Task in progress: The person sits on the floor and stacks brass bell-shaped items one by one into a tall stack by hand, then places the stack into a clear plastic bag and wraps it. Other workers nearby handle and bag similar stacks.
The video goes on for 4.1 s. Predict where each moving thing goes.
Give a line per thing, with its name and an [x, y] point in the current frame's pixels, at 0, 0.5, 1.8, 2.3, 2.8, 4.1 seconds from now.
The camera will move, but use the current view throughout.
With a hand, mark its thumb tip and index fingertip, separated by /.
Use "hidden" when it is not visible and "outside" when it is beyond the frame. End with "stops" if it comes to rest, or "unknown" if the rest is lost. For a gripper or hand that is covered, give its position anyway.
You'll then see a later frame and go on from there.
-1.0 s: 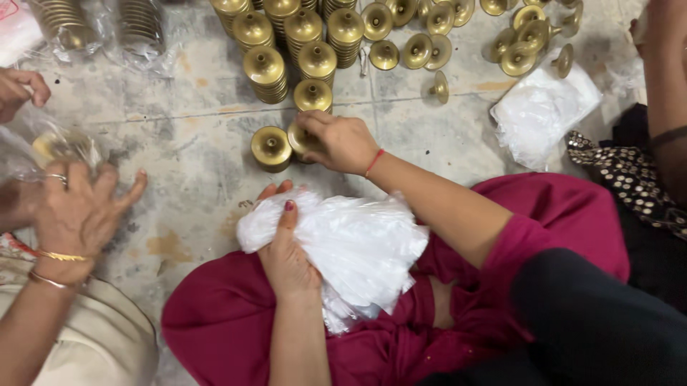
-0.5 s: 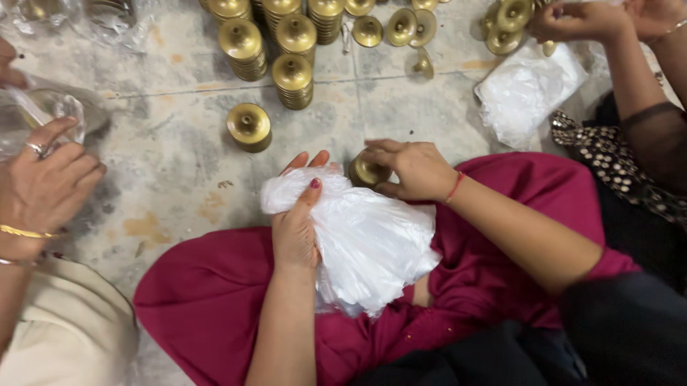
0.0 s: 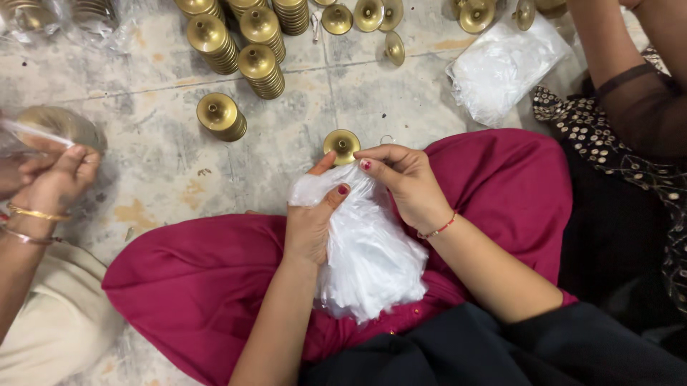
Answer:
stack of brass bells: [341, 147] [341, 147] [346, 173] [338, 168] [361, 158] [309, 153]
bunch of white plastic bags: [363, 244] [364, 256] [347, 228] [345, 220] [187, 220] [164, 216]
single clear plastic bag: hidden [355, 183] [344, 176] [336, 170] [352, 155] [312, 146]
left hand: [342, 188]/[333, 163] [333, 187]/[318, 160] [327, 179]/[315, 167] [329, 165]/[326, 163] [307, 191]/[322, 180] [268, 149]/[279, 137]
right hand: [370, 164]/[365, 163] [369, 163]/[367, 169] [360, 152]/[360, 155] [358, 148]/[347, 159] [383, 196]/[402, 181] [354, 127]/[353, 128]

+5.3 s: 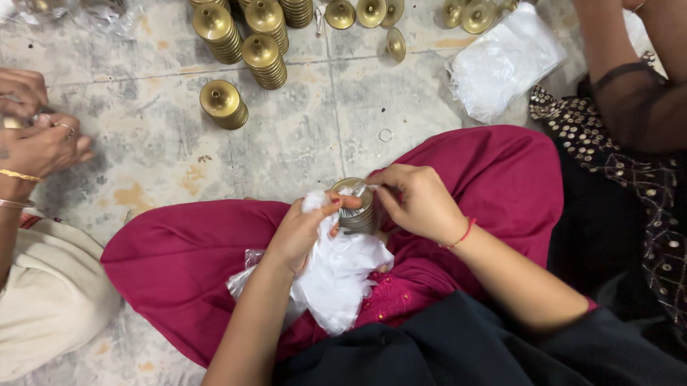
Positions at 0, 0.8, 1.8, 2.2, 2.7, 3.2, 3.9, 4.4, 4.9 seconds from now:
stack of brass bells: [354, 206] [356, 212] [364, 228] [357, 225] [355, 224] [362, 208] [361, 251] [361, 258] [358, 266]
bunch of white plastic bags: [331, 270] [319, 293] [345, 300] [347, 300] [292, 280] [280, 279] [329, 305] [326, 311] [327, 313]
single clear plastic bag: [354, 202] [357, 215] [362, 235] [359, 232] [354, 228] [362, 209] [355, 247] [358, 256] [356, 263]
left hand: [335, 205]/[353, 207] [360, 239]/[368, 216] [350, 230]/[349, 223] [350, 239]/[350, 229] [344, 234]/[345, 225] [353, 231]/[351, 224] [341, 235]/[350, 230] [349, 254]/[356, 246] [345, 261]/[354, 250]
right hand: [377, 189]/[372, 183] [374, 225]/[364, 228] [364, 225]/[367, 219] [364, 242]/[355, 234] [364, 246]/[357, 234] [374, 204]/[376, 209] [365, 231]/[364, 237] [367, 242]/[352, 230] [364, 243]/[353, 235]

